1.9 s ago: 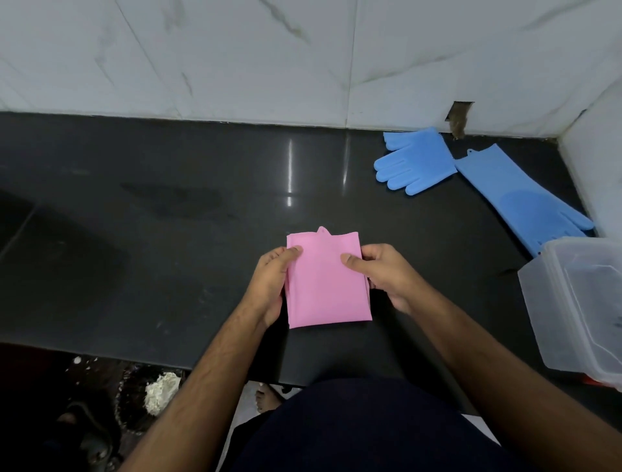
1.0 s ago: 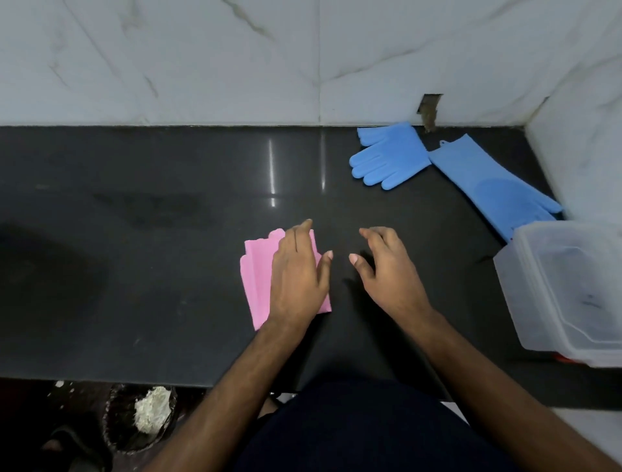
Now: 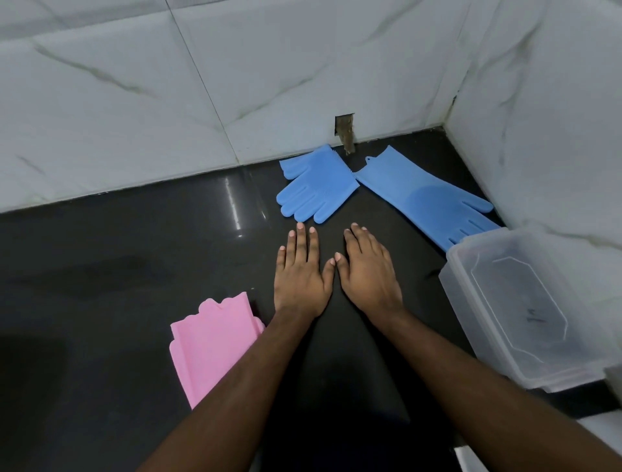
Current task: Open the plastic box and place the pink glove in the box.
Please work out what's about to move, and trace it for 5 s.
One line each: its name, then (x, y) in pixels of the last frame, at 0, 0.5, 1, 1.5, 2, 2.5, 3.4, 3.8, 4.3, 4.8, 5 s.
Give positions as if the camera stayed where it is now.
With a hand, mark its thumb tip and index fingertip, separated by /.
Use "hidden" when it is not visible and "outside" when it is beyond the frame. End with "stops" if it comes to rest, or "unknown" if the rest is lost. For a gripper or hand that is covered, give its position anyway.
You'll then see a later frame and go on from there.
blue rubber glove: (319, 184) (317, 175) (314, 172) (318, 206) (334, 244) stops
clear plastic box: (520, 311) (520, 311) (520, 311) (520, 311) (520, 311) (490, 294) (369, 300) (369, 302) (364, 301) (352, 284) (351, 282)
clear plastic lid: (530, 304) (530, 304) (530, 304) (530, 304) (530, 304) (507, 290) (369, 296) (369, 298) (363, 296) (349, 275) (348, 265)
left hand: (328, 256)/(307, 228) (307, 216)/(294, 202) (307, 209)/(303, 213) (304, 233)/(308, 240) (305, 262)/(302, 247) (483, 247)/(468, 228) (323, 295)/(298, 275) (366, 321)/(306, 254) (313, 271)/(306, 264) (299, 247)/(293, 244) (297, 238)/(291, 234)
right hand: (342, 252)/(350, 231) (334, 206)/(330, 191) (334, 198)/(331, 195) (341, 236)/(337, 235) (355, 284)/(342, 264) (522, 339)/(560, 321) (430, 277)/(432, 269) (411, 276)/(420, 262) (422, 254)/(414, 256) (407, 234)/(395, 246) (413, 224)/(409, 227)

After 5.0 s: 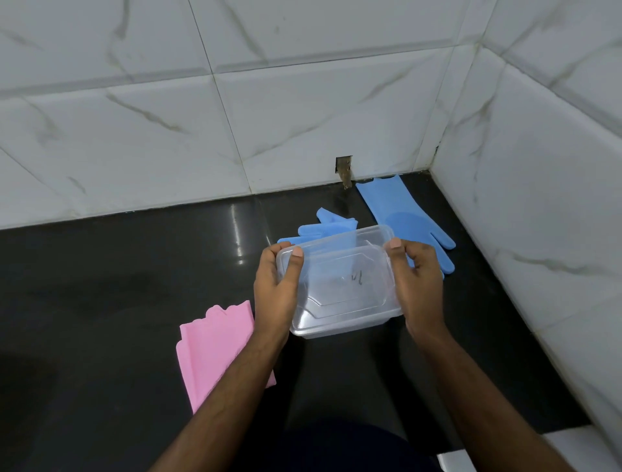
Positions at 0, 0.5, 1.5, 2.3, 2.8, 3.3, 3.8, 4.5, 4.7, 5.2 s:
folded pink rubber gloves: (216, 352) (216, 352) (216, 352) (216, 352) (216, 352) (224, 363) (234, 364) (214, 366) (190, 379) (170, 352)
clear plastic lid: (340, 278) (415, 251) (468, 337) (485, 321) stops
left hand: (297, 248)/(292, 246) (371, 234)/(364, 225) (448, 346)/(462, 332) (339, 310)/(340, 281) (216, 335)/(210, 306) (202, 364)/(178, 352) (212, 350)/(189, 355) (192, 331)/(205, 336) (184, 334)/(187, 341) (180, 294)/(170, 277)
right hand: (394, 240)/(391, 245) (504, 232)/(484, 237) (502, 413)/(495, 394) (359, 318)/(353, 308) (253, 337)/(246, 327) (209, 352)/(204, 302) (224, 355)/(212, 314) (199, 348)/(207, 319) (187, 352)/(194, 325) (162, 321)/(171, 307)

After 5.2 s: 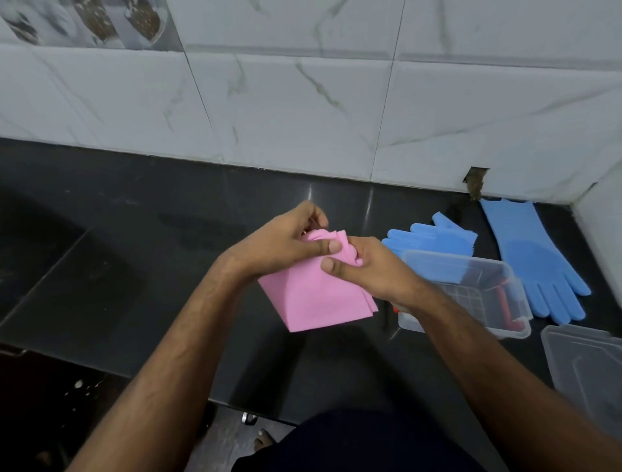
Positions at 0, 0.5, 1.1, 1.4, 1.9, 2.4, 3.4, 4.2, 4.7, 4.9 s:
folded pink rubber gloves: (317, 287) (384, 248) (457, 259) (488, 255) (457, 292) (453, 299) (474, 304) (439, 314) (433, 291) (434, 291)
left hand: (337, 242)/(326, 227) (324, 175)/(339, 190) (427, 232)/(417, 235) (452, 219)/(452, 227) (434, 243)/(432, 254) (437, 256)/(421, 265) (441, 256)/(433, 272) (409, 271)/(397, 282) (435, 301)/(406, 259) (433, 299)/(409, 252)
right hand: (321, 259)/(318, 252) (402, 213)/(392, 214) (506, 221)/(487, 234) (559, 210)/(538, 229) (500, 251)/(493, 269) (490, 261)/(481, 262) (499, 250)/(484, 262) (457, 271)/(464, 278) (456, 257)/(466, 261) (456, 255)/(461, 260)

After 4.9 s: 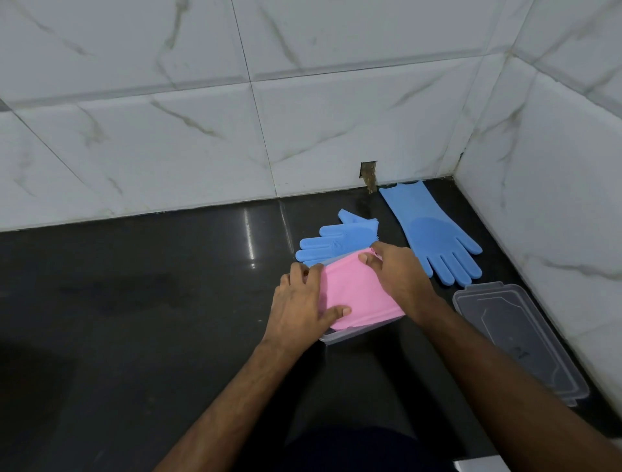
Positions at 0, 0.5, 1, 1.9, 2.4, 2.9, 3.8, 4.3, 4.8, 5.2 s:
folded pink rubber gloves: (355, 292) (347, 287) (344, 284) (352, 297) (351, 302) (350, 304) (343, 297) (354, 300) (411, 311) (443, 328)
clear plastic box: (354, 305) (354, 305) (354, 305) (354, 305) (354, 305) (354, 305) (354, 305) (359, 310) (422, 315) (453, 330)
left hand: (350, 304)/(319, 264) (355, 316)/(354, 318) (356, 310)/(345, 314) (328, 322)/(322, 276) (333, 322)/(323, 285) (320, 316)/(318, 281) (359, 323)/(339, 324) (337, 332)/(341, 332) (373, 331)/(384, 320) (391, 328)/(408, 318)
right hand: (362, 254)/(370, 255) (372, 264)/(377, 266) (362, 288)/(365, 277) (368, 298)/(360, 265) (372, 316)/(343, 271) (374, 318)/(347, 272) (368, 314)/(357, 286) (393, 284)/(396, 257) (453, 326)/(477, 301) (464, 366)/(518, 350)

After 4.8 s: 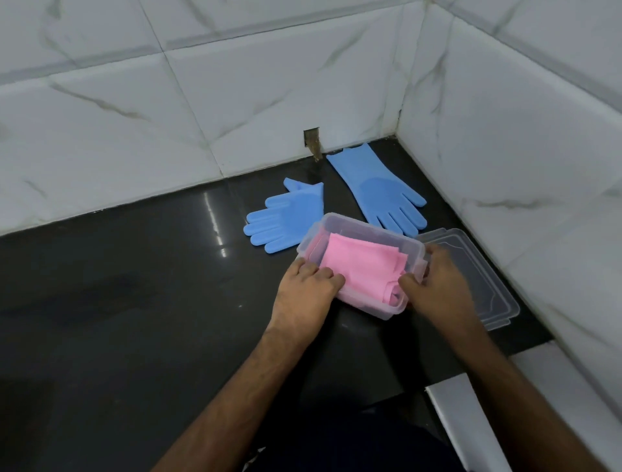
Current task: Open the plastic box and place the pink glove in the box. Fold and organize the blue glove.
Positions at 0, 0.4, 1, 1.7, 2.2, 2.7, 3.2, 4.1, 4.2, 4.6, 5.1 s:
folded pink rubber gloves: (363, 268) (393, 278) (374, 281) stops
blue rubber glove: (289, 215) (289, 215) (289, 215) (289, 215) (289, 221) (274, 208) (232, 240) (243, 281) stops
blue rubber glove: (378, 189) (378, 189) (378, 189) (378, 189) (378, 189) (378, 189) (378, 189) (378, 189) (378, 189) (378, 180) (379, 173)
clear plastic box: (361, 266) (391, 276) (377, 274) stops
left hand: (329, 293)/(339, 280) (346, 286)/(361, 274) (340, 272)/(359, 254) (298, 220)/(287, 201) (285, 227)/(237, 218) (258, 205)/(252, 204) (157, 146)/(122, 138) (316, 194)/(292, 172) (342, 187)/(319, 165) (379, 188)/(355, 186) (383, 188)/(374, 176)
right hand: (399, 274)/(419, 248) (410, 307)/(456, 285) (392, 301)/(438, 289) (315, 201)/(324, 199) (286, 204)/(289, 185) (269, 185)/(275, 176) (204, 174)/(218, 175) (334, 188)/(346, 168) (354, 184)/(367, 166) (394, 194)/(406, 185) (401, 188)/(413, 166)

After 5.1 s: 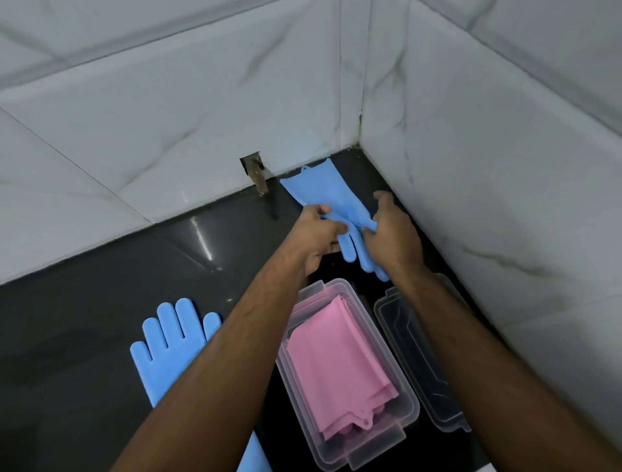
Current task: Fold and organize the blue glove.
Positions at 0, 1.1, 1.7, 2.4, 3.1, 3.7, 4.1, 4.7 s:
blue rubber glove: (337, 209) (21, 403) (121, 424) (159, 429) (124, 417) (189, 424) (131, 408) (183, 397)
left hand: (344, 231)/(332, 213) outside outside/(13, 298) (112, 424)/(94, 374) (98, 439)/(52, 388) (146, 426)/(161, 425) (111, 410)/(88, 361) (178, 428)/(144, 395)
right hand: (366, 226)/(379, 195) (37, 213)/(38, 206) (80, 377)/(84, 319) (148, 389)/(148, 353) (147, 406)/(127, 343) (188, 393)/(206, 382) (121, 398)/(133, 320) (219, 402)/(207, 356)

